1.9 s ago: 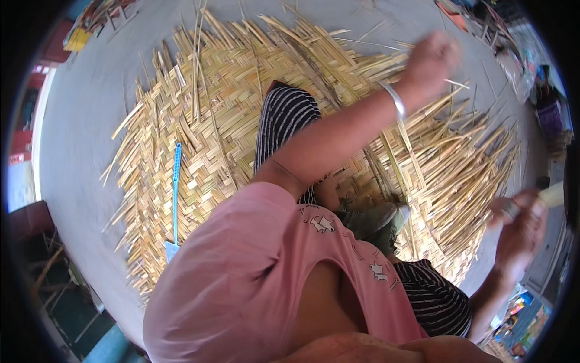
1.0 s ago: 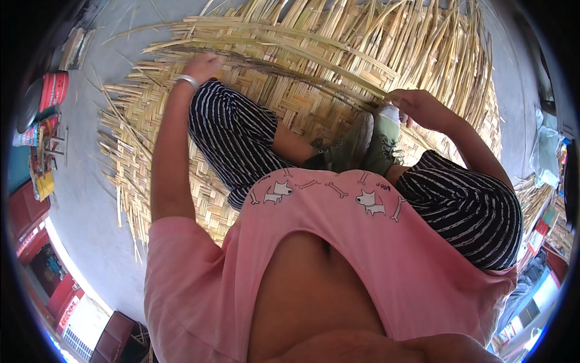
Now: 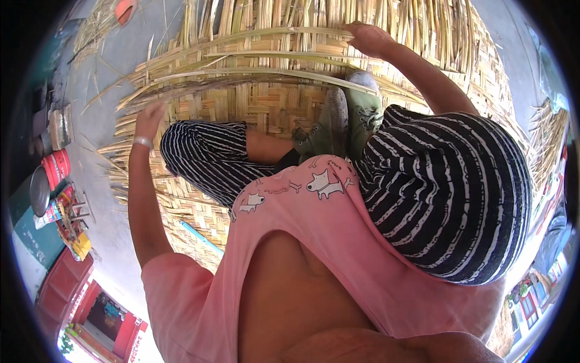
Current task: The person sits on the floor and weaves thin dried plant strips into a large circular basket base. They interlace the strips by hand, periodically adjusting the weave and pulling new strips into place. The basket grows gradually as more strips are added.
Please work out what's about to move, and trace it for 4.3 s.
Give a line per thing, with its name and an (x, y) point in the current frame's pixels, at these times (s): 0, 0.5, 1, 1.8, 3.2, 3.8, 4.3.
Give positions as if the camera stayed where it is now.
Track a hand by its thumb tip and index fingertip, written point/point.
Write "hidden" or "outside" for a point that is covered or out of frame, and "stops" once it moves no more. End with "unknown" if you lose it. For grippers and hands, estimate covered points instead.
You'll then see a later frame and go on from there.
long dried reed strip: (258, 33) outside hidden hidden (233, 17) outside outside
left hand: (162, 114)/(161, 109) (290, 10)/(291, 9) (301, 17)/(300, 22) (282, 20)/(286, 21) (295, 46)/(293, 50) (294, 51)/(289, 50) (294, 51)/(292, 52)
right hand: (342, 39)/(340, 27) (343, 28)/(350, 30) (350, 30)/(357, 33) (355, 27)/(356, 31) (315, 50)/(313, 44) (302, 7)/outside (296, 1)/(299, 3)

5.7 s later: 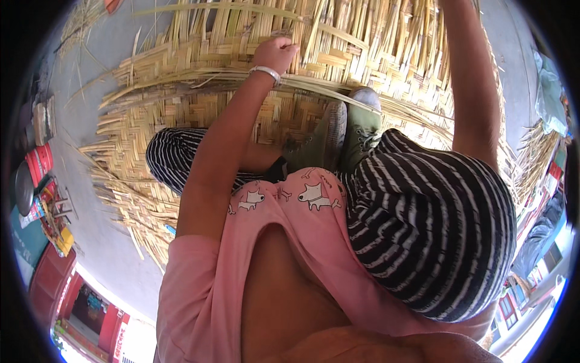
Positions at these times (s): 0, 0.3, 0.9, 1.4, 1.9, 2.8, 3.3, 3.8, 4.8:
long dried reed strip: (245, 8) (232, 37) hidden hidden hidden hidden hidden hidden hidden
left hand: (297, 47)/(289, 44) (293, 53)/(289, 49) (290, 73)/(284, 77) (290, 73)/(284, 79) (290, 71)/(282, 78) (295, 74)/(287, 77) (295, 71)/(284, 75) (297, 73)/(287, 75) (298, 73)/(282, 73)

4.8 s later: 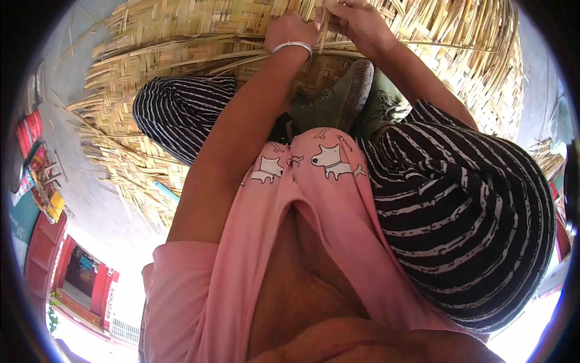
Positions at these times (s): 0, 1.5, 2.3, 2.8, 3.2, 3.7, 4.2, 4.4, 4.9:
left hand: (316, 25)/(297, 23) (311, 44)/(296, 44) (299, 31)/(306, 28) (304, 35)/(309, 26) (306, 35)/(306, 28) (309, 45)/(308, 42) (303, 18)/(299, 15) (305, 21)/(305, 25) (305, 20)/(303, 22)
right hand: (329, 0)/(328, 8) (311, 20)/(307, 19) (323, 6)/(325, 9) (318, 9)/(326, 8) (320, 5)/(316, 10) (329, 10)/(328, 12) outside outside outside

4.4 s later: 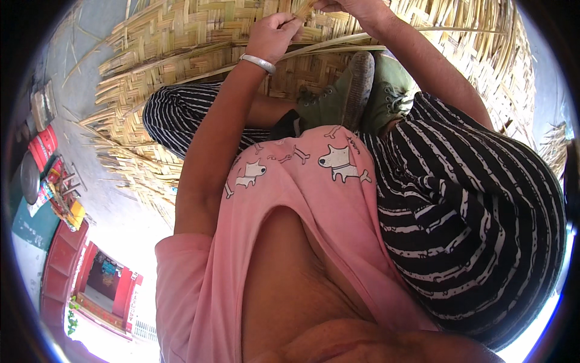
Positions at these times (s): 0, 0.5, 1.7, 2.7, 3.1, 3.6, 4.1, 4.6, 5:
left hand: (299, 20)/(301, 23) (299, 19)/(298, 21) (279, 28)/(282, 40) (303, 31)/(306, 24) outside outside outside outside outside
right hand: outside outside outside (313, 5)/(316, 4) (313, 9)/(314, 10) (308, 9)/(317, 9) outside outside outside

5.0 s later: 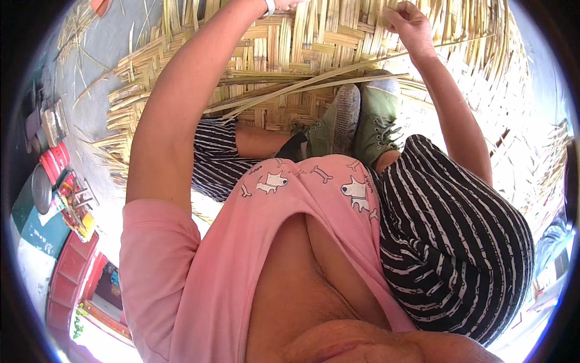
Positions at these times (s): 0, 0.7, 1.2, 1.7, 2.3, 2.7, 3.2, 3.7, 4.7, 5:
long dried reed strip: hidden hidden hidden outside (338, 1) outside outside (213, 19) outside outside
left hand: outside outside outside outside outside outside outside (287, 9)/(286, 9) outside outside
right hand: (386, 10)/(389, 13) (385, 9)/(388, 14) (386, 9)/(388, 12) (390, 11)/(392, 12) (365, 16)/(365, 1) (371, 15)/(369, 3) (375, 30)/(367, 11) (372, 44)/(360, 20) (290, 11)/(296, 6) (298, 4)/(305, 4)

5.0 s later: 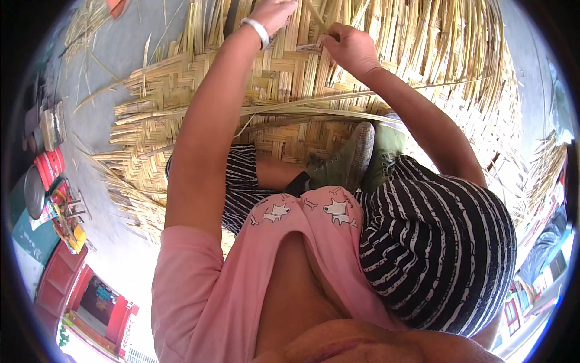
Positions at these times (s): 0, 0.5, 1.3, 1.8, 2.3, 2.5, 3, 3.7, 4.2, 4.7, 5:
long dried reed strip: (313, 12) (327, 19) (309, 33) (240, 30) (234, 42) (236, 42) hidden hidden hidden (170, 41) (181, 46)
left hand: (289, 4)/(291, 10) (306, 19)/(292, 13) (309, 29)/(306, 21) (272, 36)/(277, 36) (264, 56)/(269, 52) (241, 51)/(248, 48) (263, 25)/(257, 30) (273, 19)/(276, 14) outside (197, 34)/(203, 29) (198, 43)/(201, 39)
right hand: (324, 37)/(328, 38) (332, 38)/(336, 37) (319, 44)/(323, 40) (328, 49)/(320, 41) (286, 51)/(283, 46) (275, 51)/(286, 49) (283, 38)/(293, 38) (281, 34)/(289, 38) (280, 45)/(282, 38) (290, 44)/(283, 39) (298, 48)/(281, 40)

